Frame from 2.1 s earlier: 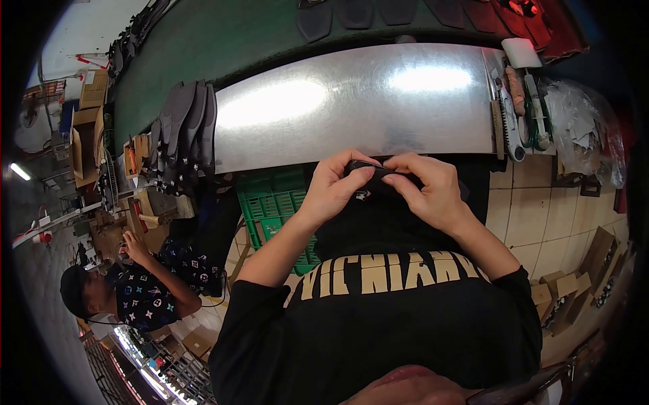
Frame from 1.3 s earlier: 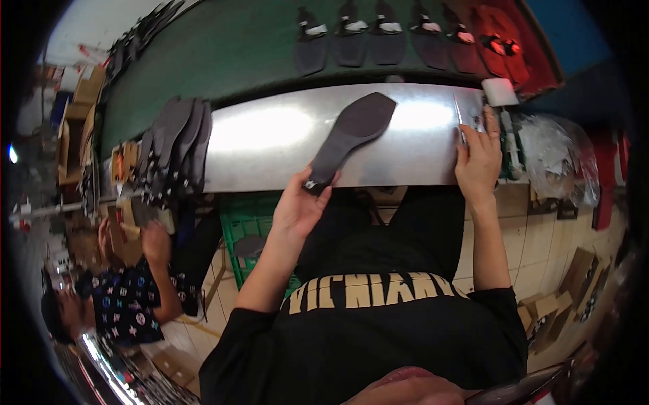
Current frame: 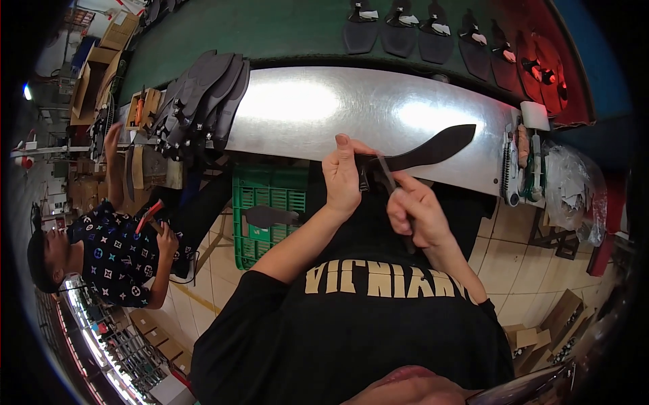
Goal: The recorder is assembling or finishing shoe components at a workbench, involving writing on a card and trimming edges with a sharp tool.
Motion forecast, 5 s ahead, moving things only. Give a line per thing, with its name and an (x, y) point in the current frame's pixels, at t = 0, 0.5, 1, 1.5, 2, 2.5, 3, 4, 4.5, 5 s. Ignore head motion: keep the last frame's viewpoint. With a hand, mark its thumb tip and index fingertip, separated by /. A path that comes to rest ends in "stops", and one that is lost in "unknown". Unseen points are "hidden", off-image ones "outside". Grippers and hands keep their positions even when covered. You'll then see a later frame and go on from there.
black shoe sole with heel: (421, 154) (411, 162) (359, 107) (356, 99) (164, 79) hidden hidden hidden hidden hidden
thin metal tool with wooden handle: (392, 187) (375, 189) (382, 174) (360, 191) (403, 170) (404, 167) (366, 207) (420, 170) (396, 214) (391, 229)
black shoe sole with heel: (272, 217) (272, 217) (272, 217) (272, 217) (272, 217) (272, 218) (298, 175) (367, 203) (380, 226) (373, 248)
left hand: (335, 137)/(376, 159) (303, 139)/(365, 156) (354, 135)/(363, 148) (330, 121)/(352, 131) (149, 107)/(155, 104) (303, 233)/(298, 213) (304, 177)/(285, 177) (373, 154)/(395, 155) (356, 158)/(405, 200) (369, 195)/(390, 225)
right hand: (399, 188)/(385, 167) (390, 200)/(389, 196) (393, 189)/(395, 189) (375, 200)/(376, 201) (411, 181)/(411, 188) (412, 178)/(410, 181) (356, 213)/(354, 179) (417, 198)/(417, 179) (406, 228)/(401, 184) (399, 239)/(393, 208)

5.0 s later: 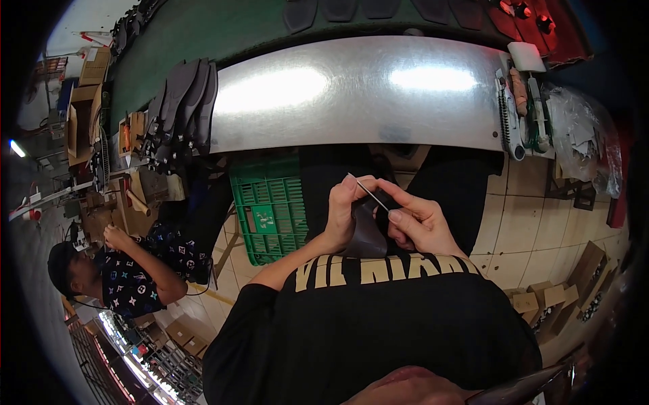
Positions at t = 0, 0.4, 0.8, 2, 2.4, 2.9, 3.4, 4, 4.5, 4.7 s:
thin metal tool with wooden handle: (382, 206) (385, 205) (383, 208) hidden (485, 91) (477, 82) (502, 99) (498, 119) stops
black shoe sole with heel: (366, 228) (369, 231) (368, 224) (356, 205) (120, 121) hidden hidden hidden hidden hidden
black shoe sole with heel: (300, 12) (300, 12) (300, 12) (300, 12) (300, 12) (300, 12) outside (375, 149) (389, 168) (392, 168)
left hand: (348, 173)/(381, 200) (355, 183)/(377, 203) (345, 167)/(396, 188) (341, 176)/(348, 166) (128, 151)/(121, 151) (274, 3)/outside (287, 6)/(278, 2) (360, 154)/(365, 130) (358, 162)/(360, 133) (359, 162)/(361, 133)
right hand: (392, 215)/(380, 182) (395, 216)/(382, 187) (393, 217)/(383, 181) (445, 158)/(434, 130) (484, 100)/(483, 73) (482, 104)/(481, 79) (499, 99)/(508, 66) (435, 160)/(454, 136) (405, 191)/(402, 152) (405, 188)/(403, 152)

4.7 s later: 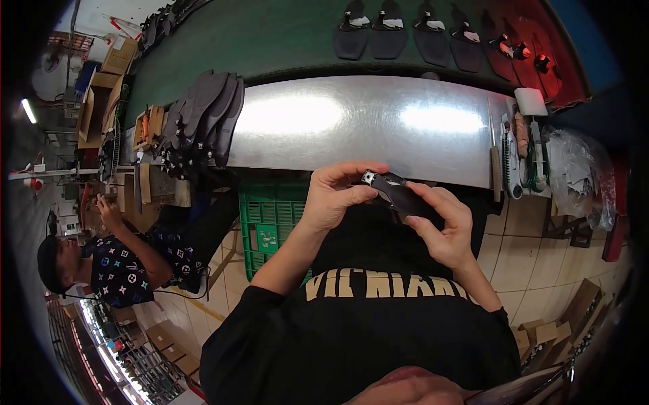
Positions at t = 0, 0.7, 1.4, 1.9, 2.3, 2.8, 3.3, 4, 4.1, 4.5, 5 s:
thin metal tool with wooden handle: (495, 160) (495, 160) (495, 160) (495, 160) (495, 160) (495, 160) (495, 160) (496, 140) (487, 134) (382, 199) (379, 204)
black shoe sole with heel: (403, 198) (409, 205) (414, 204) (411, 216) (410, 209) (407, 213) (401, 216) (381, 134) (389, 138) (404, 136) (423, 149)
left hand: (373, 191)/(378, 165) (373, 201)/(381, 179) (381, 202)/(395, 178) (380, 204)/(393, 181) (375, 197)/(389, 177) (381, 196)/(397, 187) (392, 208)/(398, 201) (336, 162)/(347, 153) (345, 164)/(356, 156) (366, 160)/(377, 166) (336, 156)/(374, 171)
right hand: (412, 218)/(413, 186) (414, 219)/(411, 187) (411, 216)/(411, 191) (403, 228)/(405, 214) (401, 225)/(406, 214) (412, 216)/(417, 199) (410, 215)/(417, 210) (494, 152)/(501, 136) (490, 157)/(495, 137) (396, 212)/(395, 176) (393, 215)/(389, 182)

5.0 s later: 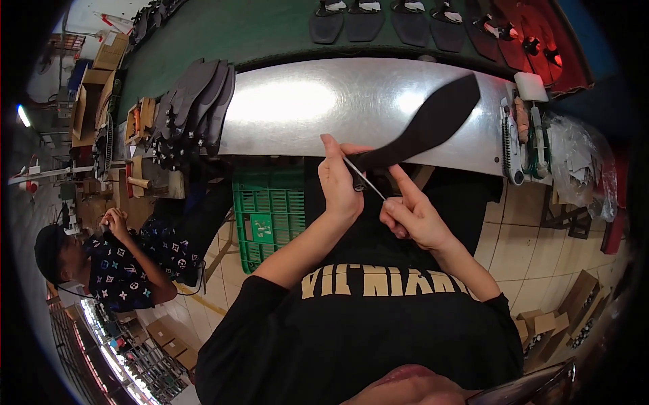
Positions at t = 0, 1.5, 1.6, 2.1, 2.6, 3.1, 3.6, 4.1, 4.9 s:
thin metal tool with wooden handle: (375, 190) (396, 161) (400, 153) (464, 117) (491, 117) (498, 136) stops
black shoe sole with heel: (421, 132) (264, 47) (182, 71) hidden hidden hidden hidden hidden hidden
black shoe sole with heel: (328, 18) (328, 18) (328, 18) (328, 18) (321, 8) (407, 115) (401, 172) (401, 179) (399, 181)
left hand: (329, 140)/(370, 155) (231, 102)/(248, 100) (165, 110)/(169, 103) (234, 51)/(218, 44) (325, 24)/(314, 17) (370, 107)/(370, 86) (360, 168)/(366, 144) stops
right hand: (390, 201)/(386, 167) (395, 186)/(393, 191) (410, 167)/(407, 176) (465, 139)/(462, 115) (496, 141)/(497, 120) (467, 156)/(465, 131) (411, 196)/(423, 170) (408, 198)/(410, 164) (408, 198)/(407, 165)

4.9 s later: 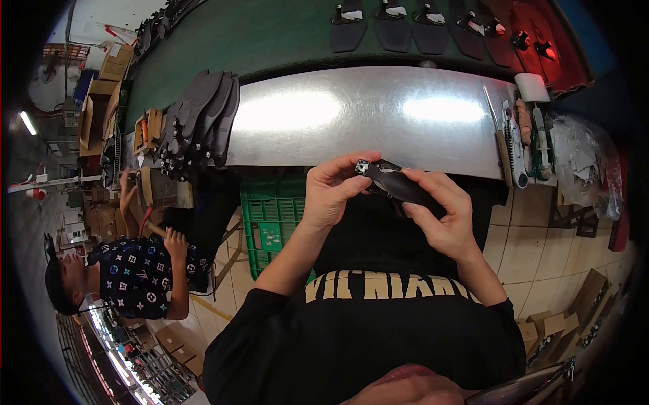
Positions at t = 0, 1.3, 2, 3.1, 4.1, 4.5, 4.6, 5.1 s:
thin metal tool with wooden handle: (500, 137) (500, 137) (500, 137) (500, 137) (500, 137) (500, 137) (500, 137) (496, 119)
black shoe sole with heel: (403, 188) (408, 199) (406, 198) (398, 204) (399, 206) (395, 207) (389, 212) (369, 124)
left hand: (366, 180)/(370, 154) (370, 199)/(387, 179) (374, 194)/(384, 167) (370, 175)/(387, 178) (385, 193)/(385, 192) (389, 197)/(385, 196) (390, 204)/(384, 203) (312, 149)/(318, 137)
right hand: (411, 206)/(409, 173) (411, 211)/(407, 182) (407, 209)/(403, 197) (406, 204)/(412, 197) (402, 208)/(409, 196) (404, 204)/(409, 201) (406, 206)/(409, 205) (492, 139)/(500, 121)

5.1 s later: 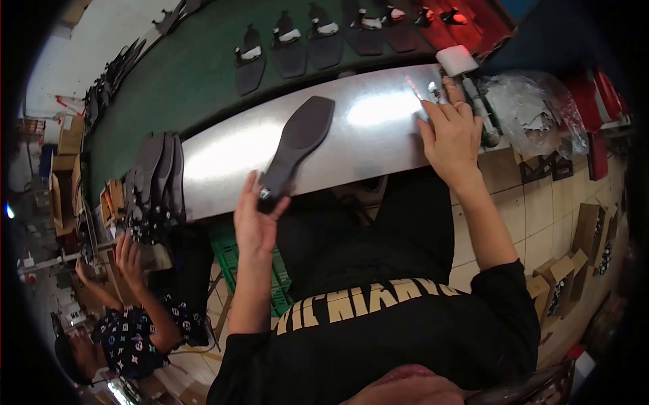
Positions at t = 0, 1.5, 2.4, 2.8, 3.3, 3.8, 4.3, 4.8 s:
thin metal tool with wooden handle: (423, 104) (368, 176) (343, 211) (343, 211) (358, 213) (331, 231) (317, 194) (327, 220)
black shoe sole with heel: (296, 150) (354, 148) (349, 155) (347, 160) (356, 182) (355, 184) (306, 169) (286, 166)
left hand: (254, 187)/(259, 173) (317, 177)/(329, 178) (315, 180)/(323, 188) (300, 179)/(318, 190) (250, 195)/(312, 199) (238, 189)/(295, 194) (278, 179)/(318, 184) (256, 180)/(297, 199)
right hand: (425, 125)/(427, 105) (349, 194)/(350, 194) (353, 219)/(344, 187) (354, 219)/(341, 191) (357, 215)/(337, 208) (349, 231)/(341, 227) (347, 207)/(324, 189) (345, 228)/(341, 225)

